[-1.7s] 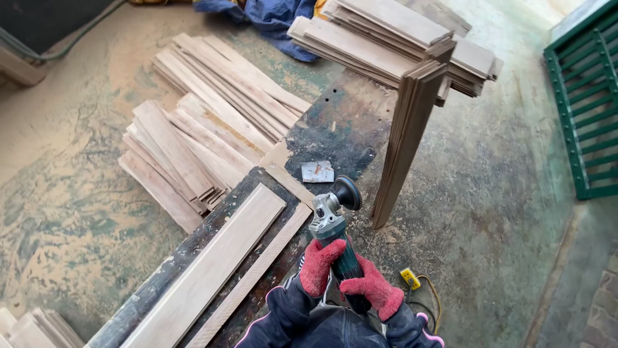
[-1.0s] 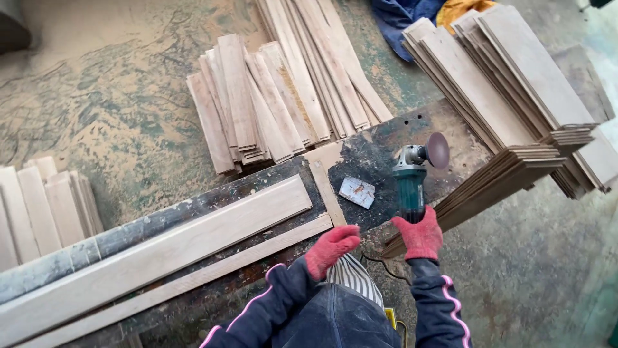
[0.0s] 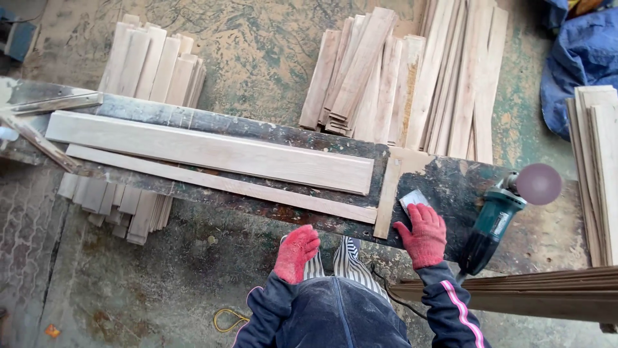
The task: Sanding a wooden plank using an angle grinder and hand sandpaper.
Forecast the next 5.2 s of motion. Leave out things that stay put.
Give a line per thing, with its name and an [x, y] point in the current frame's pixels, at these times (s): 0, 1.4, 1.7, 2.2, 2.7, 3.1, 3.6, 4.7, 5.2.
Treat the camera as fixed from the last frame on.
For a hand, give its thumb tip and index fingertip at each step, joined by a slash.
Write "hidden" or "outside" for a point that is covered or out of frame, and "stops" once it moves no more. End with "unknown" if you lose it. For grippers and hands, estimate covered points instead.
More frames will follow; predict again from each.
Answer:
small folded piece of sandpaper: [416, 205] [378, 175] [379, 172] [369, 200] [374, 210] [374, 209] [369, 201] [364, 183] [324, 172]
left hand: [303, 236]/[308, 228] [283, 150]/[281, 137] [282, 148]/[281, 134] [282, 148]/[281, 135] [282, 159]/[282, 145] [281, 157]/[281, 144] [280, 157]/[280, 144] [279, 161]/[276, 138] [153, 137]/[143, 121]
right hand: [395, 224]/[411, 205] [367, 172]/[371, 180] [370, 170]/[375, 181] [361, 199]/[367, 209] [372, 203]/[380, 201] [375, 202]/[382, 200] [367, 194]/[373, 192] [354, 184]/[359, 175] [295, 174]/[324, 165]

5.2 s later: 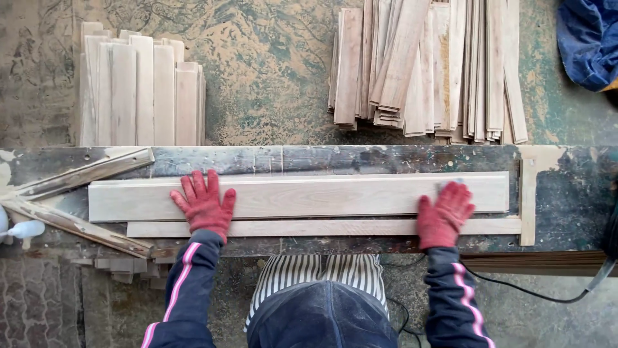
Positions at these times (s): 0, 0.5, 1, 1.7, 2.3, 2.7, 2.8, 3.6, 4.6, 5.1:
small folded piece of sandpaper: [449, 189] [404, 177] [330, 171] [463, 179] [466, 173] [474, 183] [461, 185] [441, 181] [385, 191] [315, 183]
right hand: [421, 198]/[453, 182] [379, 188]/[402, 168] [309, 199]/[317, 168] [445, 189]/[467, 171] [443, 186]/[462, 166] [443, 188]/[471, 175] [431, 189]/[459, 174] [408, 193]/[436, 172] [375, 239]/[376, 196] [312, 232]/[306, 192]

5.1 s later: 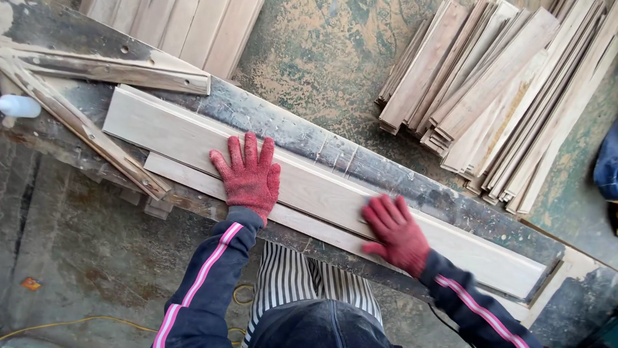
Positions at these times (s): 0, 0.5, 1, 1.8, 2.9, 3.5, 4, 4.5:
small folded piece of sandpaper: [381, 207] [312, 180] [367, 197] [360, 196] [438, 230] [477, 246] [541, 275] [516, 262]
left hand: [277, 167]/[269, 142] [279, 168]/[270, 144] [279, 166]/[270, 141] [277, 165]/[264, 138] [271, 162]/[259, 136] [269, 164]/[256, 138] [276, 168]/[269, 141] [277, 169]/[269, 142]
right hand: [359, 257]/[365, 210] [298, 234]/[299, 178] [334, 249]/[349, 195] [317, 235]/[344, 188] [383, 245]/[416, 216] [428, 245]/[464, 229] [509, 270]/[539, 265] [482, 260]/[517, 253]

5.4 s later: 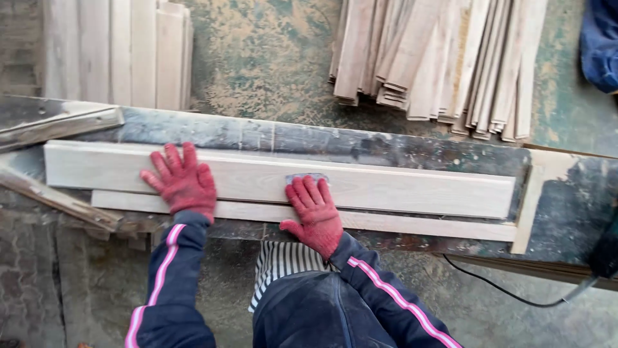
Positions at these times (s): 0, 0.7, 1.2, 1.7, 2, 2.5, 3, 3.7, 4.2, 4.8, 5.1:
small folded piece of sandpaper: [306, 183] [223, 179] [222, 184] [290, 181] [239, 167] [241, 164] [333, 179] [247, 188] [274, 190] [267, 190] [308, 197]
left hand: [206, 166]/[187, 145] [203, 174]/[182, 148] [200, 172]/[182, 146] [203, 171]/[186, 145] [196, 173]/[185, 147] stops
right hand: [277, 230]/[287, 186] [209, 231]/[210, 193] [210, 230]/[212, 194] [265, 222]/[280, 188] [220, 209]/[227, 173] [213, 203]/[225, 167] [304, 195]/[318, 167] [220, 219]/[224, 192] [270, 205]/[269, 193] [264, 202]/[260, 192] [309, 215]/[303, 200]

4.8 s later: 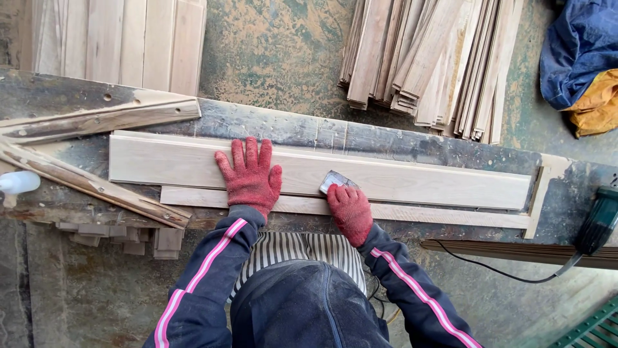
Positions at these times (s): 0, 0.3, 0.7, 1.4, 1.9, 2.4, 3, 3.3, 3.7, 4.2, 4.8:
small folded piece of sandpaper: [338, 185] [376, 191] [376, 194] [355, 192] [390, 192] [407, 193] [400, 188] [342, 183] [331, 186] [345, 184] [341, 166]
right hand: [335, 196]/[331, 186] [377, 207]/[372, 193] [378, 209]/[370, 194] [357, 205]/[349, 194] [388, 207]/[387, 196] [402, 207]/[404, 199] [391, 195]/[393, 199] [338, 196]/[338, 197] [323, 193]/[322, 198] [337, 190]/[337, 198] [329, 175]/[331, 183]

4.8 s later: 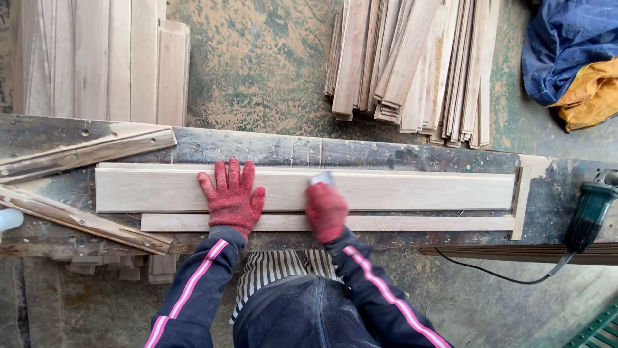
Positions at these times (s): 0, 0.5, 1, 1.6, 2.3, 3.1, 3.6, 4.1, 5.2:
small folded piece of sandpaper: [322, 180] [374, 173] [398, 174] [381, 174] [346, 181] [334, 200] [310, 202] [298, 202] [478, 199]
right hand: [310, 189]/[312, 196] [363, 175]/[364, 185] [385, 175]/[388, 186] [366, 179]/[368, 191] [334, 187]/[338, 195] [328, 221]/[330, 205] [300, 229]/[304, 205] [284, 241]/[291, 206] [463, 215]/[474, 202]

